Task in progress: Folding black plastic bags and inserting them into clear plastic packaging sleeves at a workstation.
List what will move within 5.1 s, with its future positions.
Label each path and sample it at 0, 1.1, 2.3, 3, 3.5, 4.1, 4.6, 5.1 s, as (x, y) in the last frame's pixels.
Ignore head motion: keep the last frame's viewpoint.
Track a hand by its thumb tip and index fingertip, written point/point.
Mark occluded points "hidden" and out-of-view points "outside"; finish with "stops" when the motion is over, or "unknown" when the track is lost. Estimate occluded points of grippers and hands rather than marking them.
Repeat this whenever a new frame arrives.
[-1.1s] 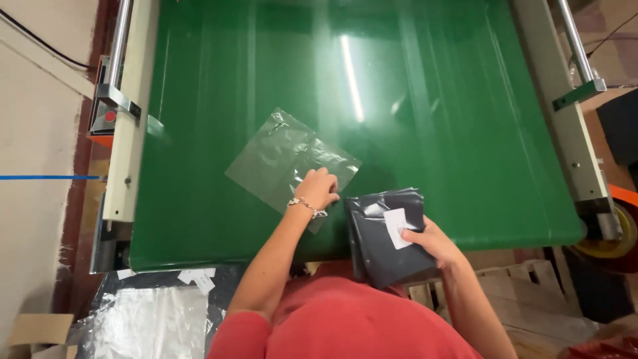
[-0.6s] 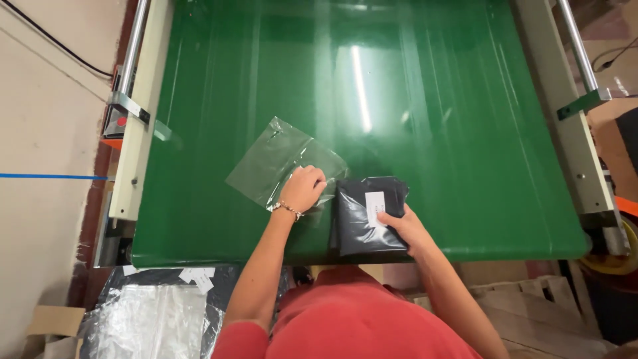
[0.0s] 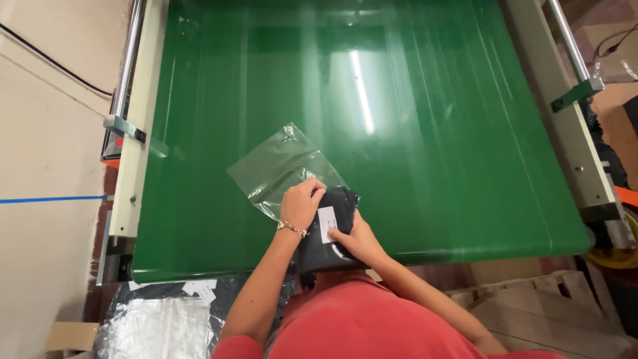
folded black plastic bags with white label: (330, 231) (319, 228) (294, 191) (268, 203) (358, 262) outside outside outside
clear plastic sleeve: (282, 174) (292, 181) (281, 174) (276, 204) (366, 268) outside outside outside
left hand: (324, 191)/(321, 191) (333, 182)/(330, 184) (292, 217)/(293, 216) (277, 253)/(272, 249) (343, 245)/(352, 241) outside outside outside
right hand: (326, 231)/(340, 214) (322, 221)/(329, 209) (309, 204)/(311, 195) (307, 209)/(309, 208) (439, 345)/(438, 298) outside outside outside

